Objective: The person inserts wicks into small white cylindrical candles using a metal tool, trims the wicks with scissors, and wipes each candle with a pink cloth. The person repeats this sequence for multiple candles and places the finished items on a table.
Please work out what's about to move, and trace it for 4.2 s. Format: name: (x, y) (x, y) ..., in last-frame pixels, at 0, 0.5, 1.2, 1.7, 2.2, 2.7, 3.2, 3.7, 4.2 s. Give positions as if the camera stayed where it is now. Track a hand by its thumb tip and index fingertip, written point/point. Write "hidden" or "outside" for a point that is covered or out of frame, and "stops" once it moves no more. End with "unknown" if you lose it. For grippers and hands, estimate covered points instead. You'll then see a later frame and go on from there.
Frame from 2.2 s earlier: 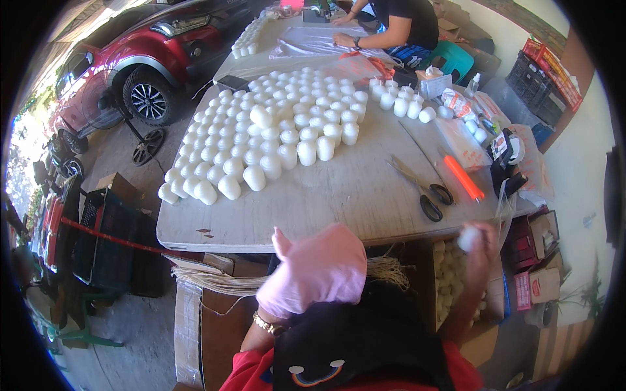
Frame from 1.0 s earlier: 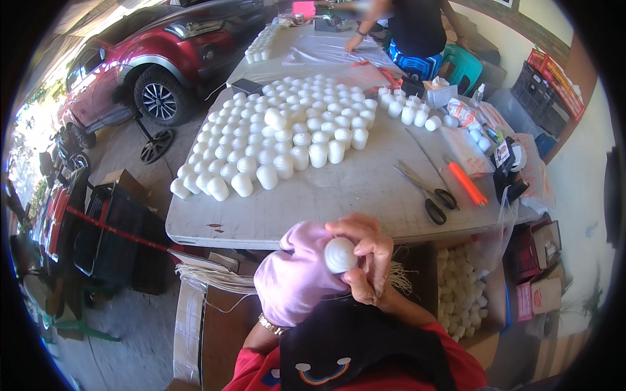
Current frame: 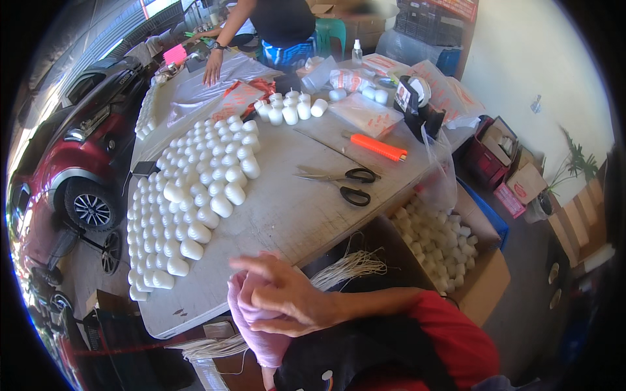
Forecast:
pink cloth: (256, 323) (261, 321) (254, 328) (260, 310) (258, 318) (257, 326) (257, 327) (235, 327) (250, 314)
small white candle: (214, 334) (273, 307) (277, 303) (280, 300) (261, 302) (250, 307) (240, 312) (231, 317) (222, 259)
left hand: (268, 288)/(256, 273) (276, 293)/(262, 295) (278, 299)/(248, 280) (290, 299)/(263, 276) (282, 291)/(262, 270) (282, 298)/(264, 276) (283, 294)/(267, 281) (205, 305)/(220, 294) (229, 297)/(245, 292)
right hand: (256, 320)/(259, 304) (254, 268)/(247, 261) (248, 315)/(225, 293) (250, 259)/(228, 232) (244, 287)/(219, 263) (248, 317)/(216, 312) (247, 315)/(218, 308) (276, 314)/(247, 289) (222, 260)/(204, 245)

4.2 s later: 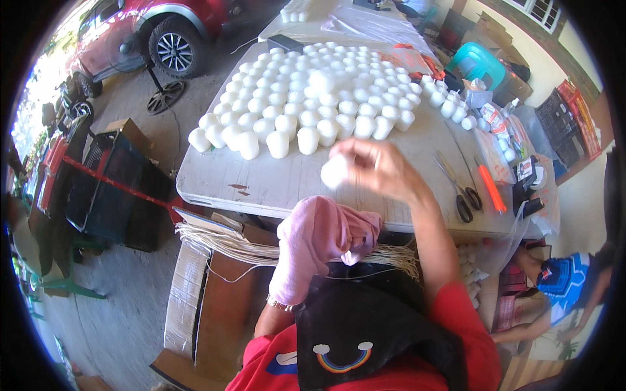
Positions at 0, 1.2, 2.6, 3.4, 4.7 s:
pink cloth: (318, 239) (327, 242) (344, 269) (312, 253) (343, 231)
small white candle: (336, 171) hidden (353, 93) (326, 55) (354, 60)
small white candle: hidden hidden (377, 275) (332, 235) (353, 204)
left hand: (313, 210)/(328, 216) (325, 215)/(325, 219) (373, 279)/(381, 265) (361, 254)/(356, 241) (365, 209)/(356, 186)
right hand: (342, 172)/(333, 146) (429, 277)/(434, 273) (377, 193)/(376, 155) (325, 46)/(322, 29) (389, 241)/(398, 210)

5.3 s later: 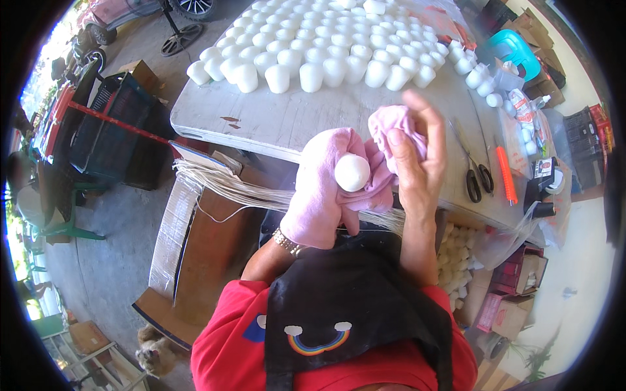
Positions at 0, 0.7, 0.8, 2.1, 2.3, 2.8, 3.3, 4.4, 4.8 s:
pink cloth: (333, 186) (319, 200) (317, 200) (304, 192) (302, 190) (314, 186) (352, 207) (346, 215) (363, 221)
small white candle: (352, 172) (341, 177) (340, 178) (330, 172) (323, 163) (350, 7) stops
left hand: (340, 135)/(361, 163) (357, 154)/(360, 155) (359, 157)/(361, 156) (346, 158)/(344, 159) (350, 162)/(343, 145) (311, 138)/(335, 155) (354, 171)/(363, 187) (369, 220)/(370, 211) (394, 242)/(401, 221)
right hand: (396, 126)/(403, 104) (346, 177)/(350, 164) (342, 178)/(345, 165) (347, 201)/(358, 175) (319, 174)/(316, 143) (420, 69)/(403, 61) (484, 270)/(479, 266) (449, 265)/(444, 262) (409, 220)/(443, 205)

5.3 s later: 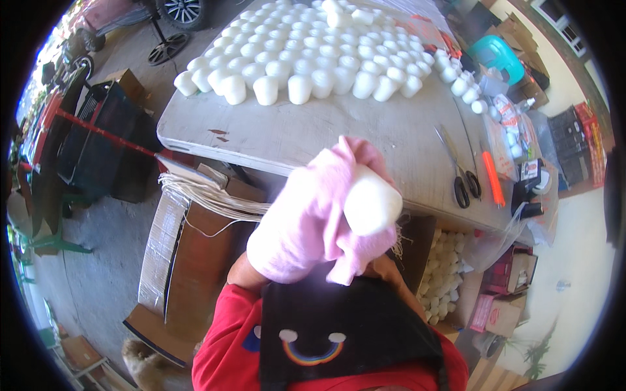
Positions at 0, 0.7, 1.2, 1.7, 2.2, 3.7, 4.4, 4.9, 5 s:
pink cloth: (313, 215) (320, 220) (327, 213) (322, 212) (286, 217) (357, 225) (351, 231) (338, 234) (338, 232)
small white candle: (371, 201) (362, 210) (357, 215) (339, 209) (320, 204) hidden (344, 31) stops
small white candle: hidden hidden hidden hidden hidden hidden (444, 263) (385, 225) (387, 224)
left hand: (366, 201)/(375, 179) (359, 193)/(362, 174) (362, 218)/(359, 198) (355, 219)/(354, 180) (336, 208)/(329, 193) (368, 248)/(378, 223) (382, 234)/(381, 230) (366, 229)/(372, 213) (368, 233)/(372, 219)
right hand: (340, 240)/(338, 205) (342, 211)/(347, 188) (379, 179)/(377, 166) (361, 184)/(358, 145) (320, 217)/(318, 187) (397, 259)/(396, 259) (440, 266)/(441, 251) (379, 238)/(410, 195) (376, 240)/(412, 188)

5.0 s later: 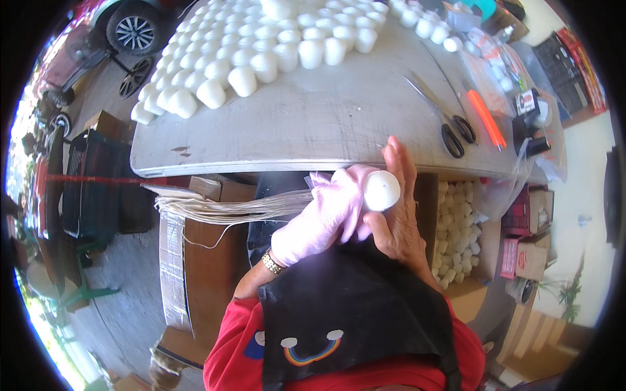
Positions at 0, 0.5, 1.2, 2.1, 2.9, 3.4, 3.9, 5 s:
pink cloth: (325, 213) (307, 206) (299, 204) (288, 201) (282, 210) (297, 206) (318, 202) (326, 209)
small white candle: (381, 191) (371, 187) (330, 173) (334, 180) (311, 168) (303, 5) stops
left hand: (356, 208)/(360, 192) (357, 206)/(357, 171) (286, 147)/(314, 156) (327, 173)/(323, 166) (309, 183)/(305, 168) (293, 177)/(309, 167) (317, 171)/(327, 172) (356, 215)/(354, 217)
right hand: (360, 216)/(389, 149) (344, 234)/(386, 143) (355, 223)/(349, 174) (302, 189)/(323, 189) (302, 175)/(290, 151) (426, 129)/(414, 119) (431, 228)/(430, 228) (431, 247)/(426, 248)

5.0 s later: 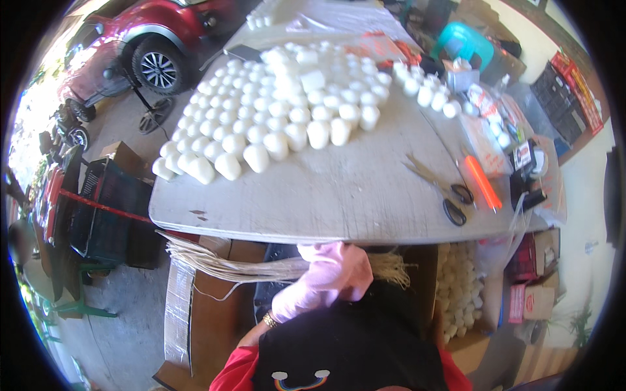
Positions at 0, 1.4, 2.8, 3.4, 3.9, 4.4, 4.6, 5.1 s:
pink cloth: (328, 276) (264, 270) (292, 276) (287, 255) (299, 281) (303, 267) (305, 263) (303, 250)
small white candle: hidden (229, 263) (318, 257) (267, 253) (324, 241) (331, 244) (340, 247) (300, 256)
left hand: (355, 282)/(354, 283) (212, 234)/(237, 219) (324, 254)/(320, 240) (250, 234)/(263, 224) (315, 240)/(329, 225) (310, 226)/(339, 221) (337, 252)/(343, 234) (290, 242)/(293, 222)
right hand: (434, 304)/(430, 305) (342, 299)/(336, 278) (313, 275)/(336, 264) (416, 267)/(416, 247) (309, 270)/(347, 231) (368, 236)/(363, 200) (353, 251)/(357, 214) (454, 226)/(425, 199)

